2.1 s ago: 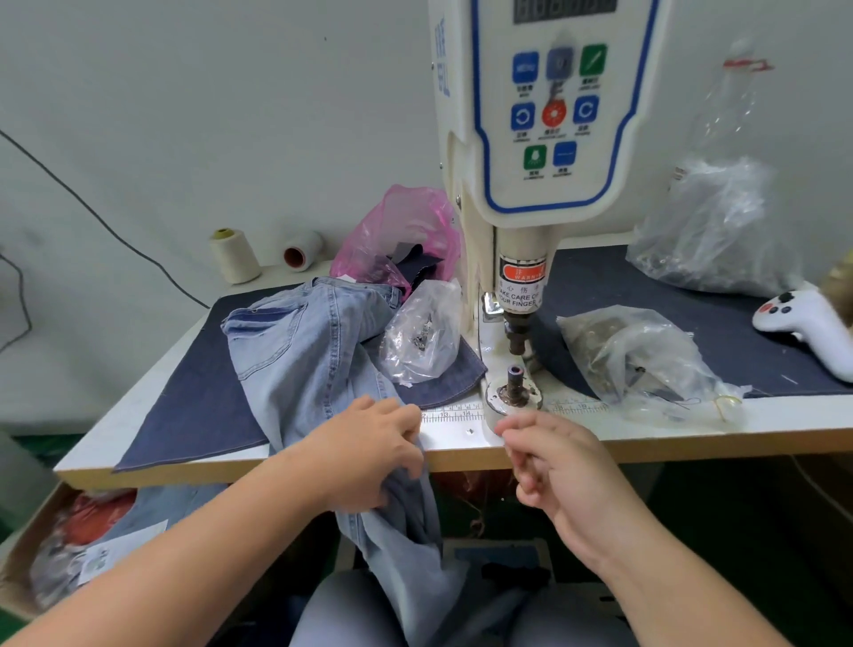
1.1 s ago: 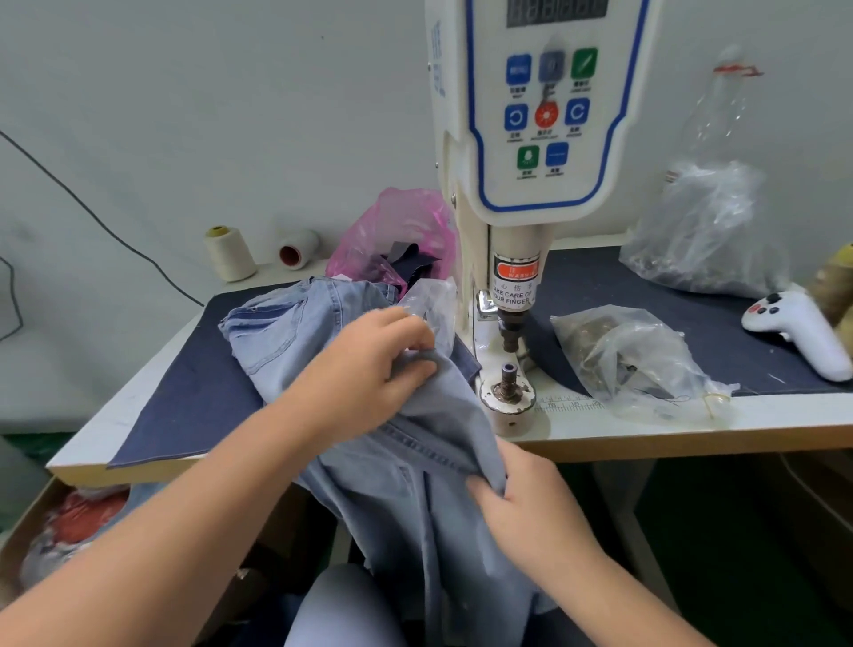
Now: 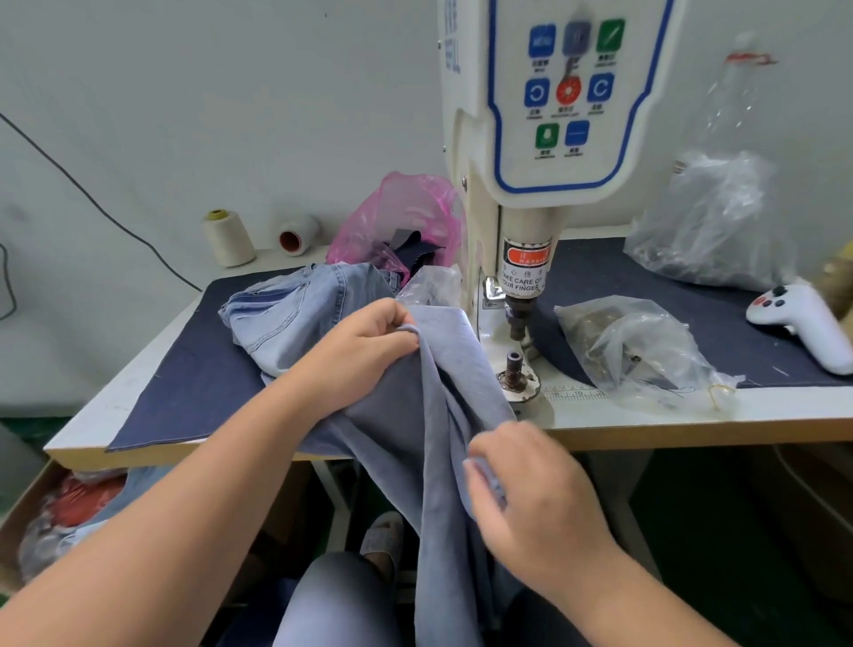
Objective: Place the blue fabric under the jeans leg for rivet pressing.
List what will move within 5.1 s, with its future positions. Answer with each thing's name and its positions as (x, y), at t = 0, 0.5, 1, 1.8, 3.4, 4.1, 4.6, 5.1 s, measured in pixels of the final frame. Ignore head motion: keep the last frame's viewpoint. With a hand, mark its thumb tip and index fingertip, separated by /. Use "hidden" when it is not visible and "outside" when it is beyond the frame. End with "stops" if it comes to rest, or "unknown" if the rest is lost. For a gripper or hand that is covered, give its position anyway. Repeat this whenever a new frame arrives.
light blue jeans: (393, 420) (397, 451) (416, 399) (388, 442) (399, 332) (396, 353) (380, 381) (354, 349)
dark blue fabric piece: (413, 248) (413, 248) (413, 248) (413, 248) (411, 242) (420, 238) (411, 230) (516, 363)
left hand: (425, 336)/(415, 343) (435, 364)/(479, 337) (399, 304)/(410, 307) (427, 366)/(409, 385) (413, 268)/(420, 261) (405, 244)/(401, 241) (386, 193)/(376, 181) (492, 389)/(517, 371)
right hand: (461, 467)/(479, 467) (479, 449)/(491, 469) (545, 450)/(558, 437) (501, 452)/(497, 415) (421, 365)/(417, 423) (456, 443)/(455, 458) (440, 423)/(434, 417) (539, 322)/(439, 354)

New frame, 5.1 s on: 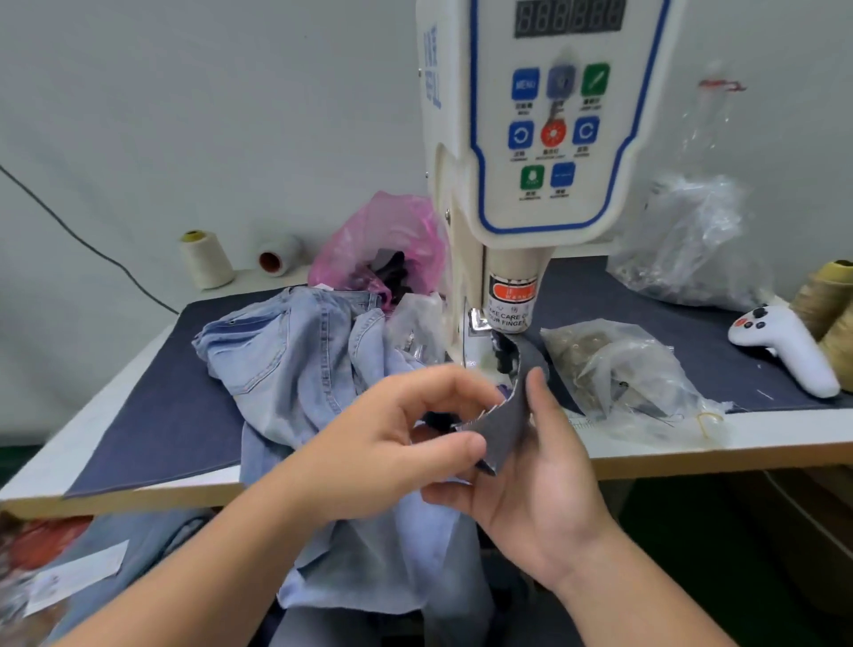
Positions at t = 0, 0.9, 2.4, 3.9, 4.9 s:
light blue jeans: (333, 394) (348, 476) (333, 403) (372, 512) (370, 503)
dark blue fabric piece: (504, 407) (528, 477) (595, 499) (556, 461) (517, 492)
left hand: (480, 438)/(505, 417) (390, 416)/(412, 414) (480, 463)/(475, 461) (505, 418)/(499, 424) (511, 479)/(506, 461)
right hand: (527, 362)/(424, 394) (524, 490)/(517, 465) (584, 448)/(567, 421) (559, 429)/(550, 403) (508, 464)/(510, 463)

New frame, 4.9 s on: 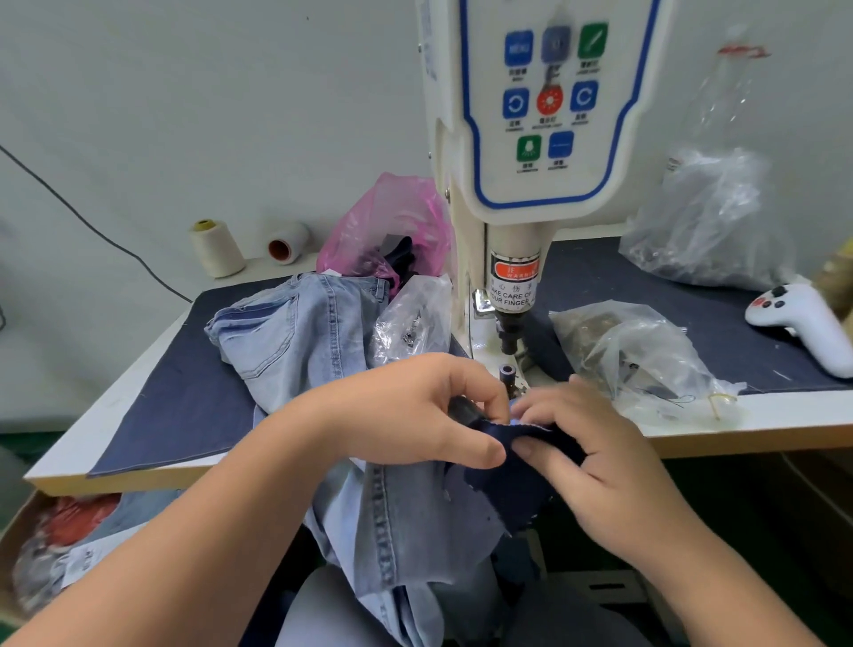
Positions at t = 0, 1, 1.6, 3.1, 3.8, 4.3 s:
light blue jeans: (373, 480) (376, 467) (379, 465) (358, 406) stops
dark blue fabric piece: (517, 470) (550, 469) (565, 447) (570, 414) stops
left hand: (512, 457)/(508, 439) (502, 419)/(496, 393) (479, 387)/(468, 410) (487, 375)/(482, 382) stops
right hand: (511, 444)/(513, 443) (534, 437)/(526, 420) (594, 402)/(604, 432) (559, 375)/(579, 398) stops

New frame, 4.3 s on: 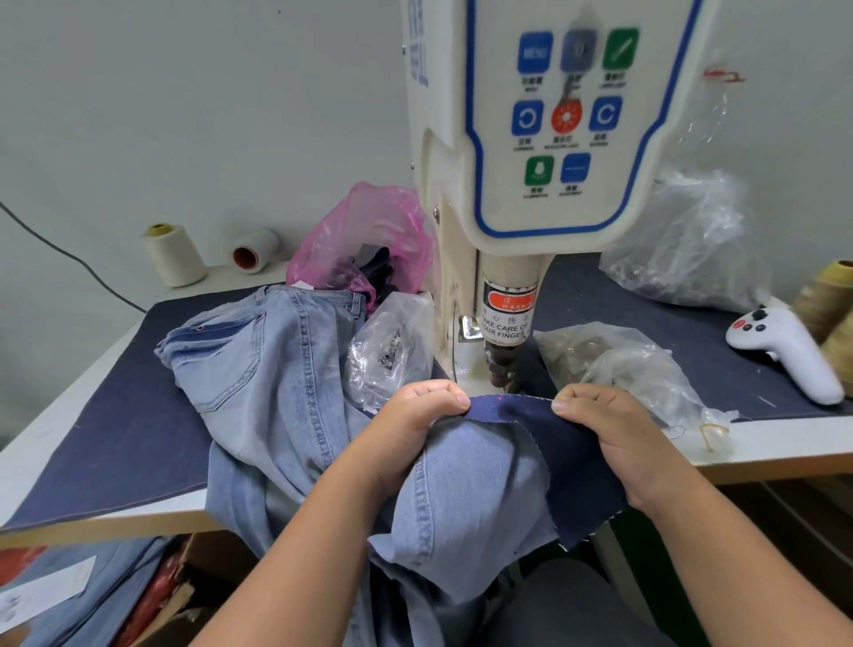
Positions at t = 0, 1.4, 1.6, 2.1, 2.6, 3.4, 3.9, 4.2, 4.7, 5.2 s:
light blue jeans: (327, 434) (329, 439) (330, 436) (325, 440) (323, 446) (354, 473) (326, 449) stops
dark blue fabric piece: (566, 456) (568, 457) (568, 456) (567, 456) (555, 467) (493, 571) (533, 603) stops
left hand: (468, 407)/(468, 418) (470, 409)/(469, 418) (470, 408)/(468, 418) (464, 408)/(464, 420) (463, 412)/(456, 418) (389, 353)/(406, 361) (389, 351)/(392, 354) (388, 357)/(394, 360) (387, 354)/(385, 361) (379, 350)/(393, 348)
right hand: (550, 407)/(567, 433) (553, 405)/(565, 430) (551, 405)/(563, 429) (554, 403)/(564, 427) (549, 417)/(563, 445) (498, 533)/(510, 549) (573, 485)/(566, 493) (634, 397)/(613, 400) (632, 386)/(614, 397) (615, 391)/(612, 400)

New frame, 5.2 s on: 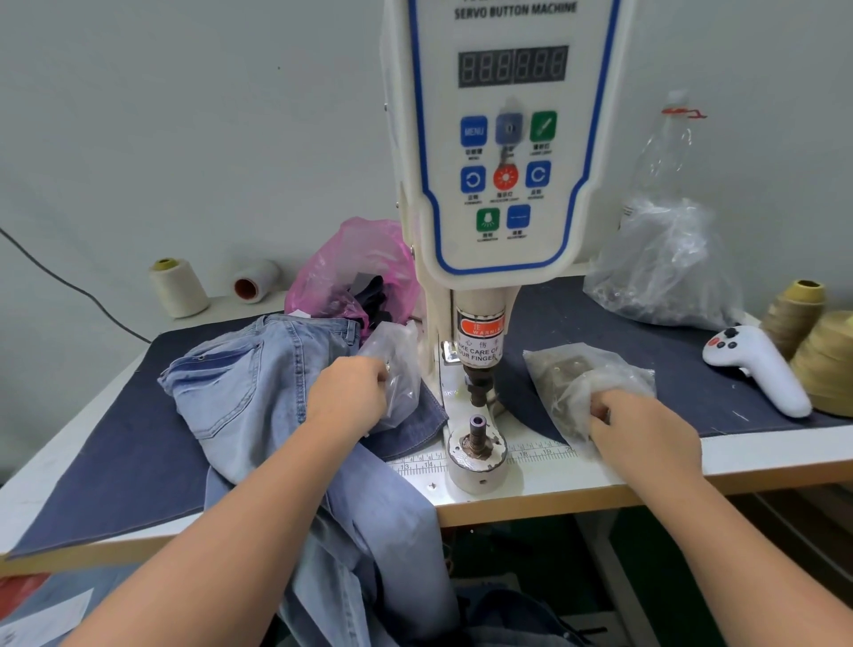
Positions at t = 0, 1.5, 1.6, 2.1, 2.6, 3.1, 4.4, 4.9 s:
light blue jeans: (353, 494) (353, 494) (353, 494) (353, 494) (353, 494) (353, 494) (353, 494) (321, 494)
small metal rivet pin: hidden (595, 406) (595, 407) (556, 424) (498, 450) (487, 427) (479, 407) hidden
left hand: (370, 375)/(384, 373) (475, 410)/(477, 420) (475, 409)/(480, 419) (462, 408)/(473, 408) (504, 447)/(511, 456) (486, 439)/(495, 449) (462, 467)/(470, 469) (446, 631)/(436, 624)
right hand: (595, 409)/(592, 418) (600, 405)/(604, 424) (601, 404)/(604, 424) (595, 397)/(605, 419) (501, 439)/(501, 466) (486, 436)/(487, 463) (487, 426)/(470, 406) (501, 450)/(476, 429)

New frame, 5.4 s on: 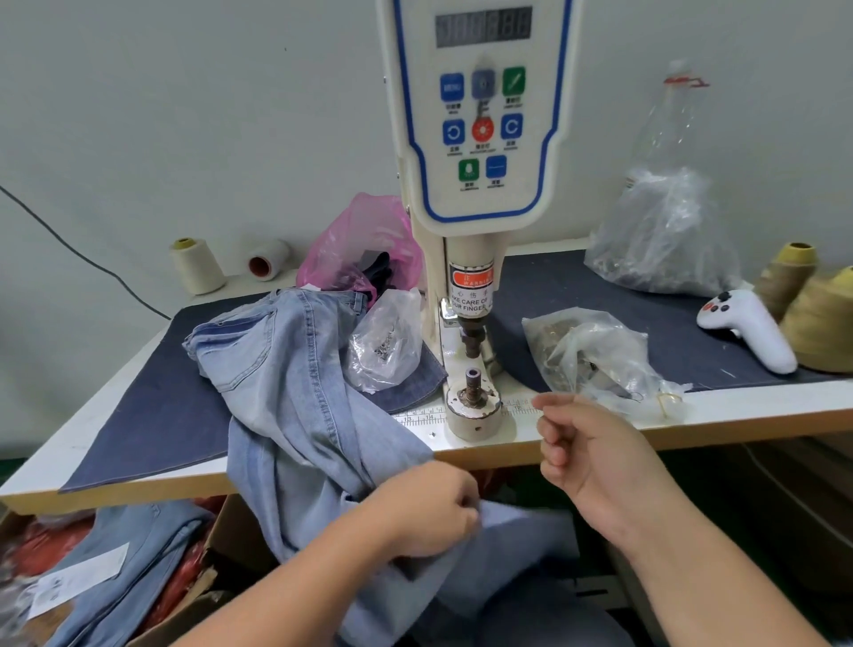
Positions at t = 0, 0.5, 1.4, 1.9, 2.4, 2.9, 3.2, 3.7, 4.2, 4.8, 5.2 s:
light blue jeans: (344, 460) (371, 479) (363, 498) (352, 518) (353, 501) (346, 488) (355, 477) (331, 479) (323, 471) (320, 507) (321, 509)
dark blue fabric piece: hidden hidden hidden hidden hidden (579, 360) (575, 424) (470, 461) (493, 476) (473, 456) (472, 468)
left hand: (467, 509)/(464, 520) (345, 380)/(324, 405) (391, 378)/(409, 394) (463, 435)/(487, 408) (432, 439)/(458, 412) (400, 426)/(412, 410) (378, 402)/(394, 383) (359, 392)/(378, 387) (365, 378)/(377, 384) (452, 430)/(408, 427) (448, 438)/(398, 433)
right hand: (541, 420)/(532, 408) (485, 502)/(491, 510) (503, 489)/(497, 454) (489, 466)/(496, 396) (488, 360)/(478, 398) (529, 413)/(524, 356) (563, 446)/(570, 396) (472, 447)/(461, 418) (494, 440)/(510, 468) (489, 479)/(496, 443) (494, 453)/(501, 451)

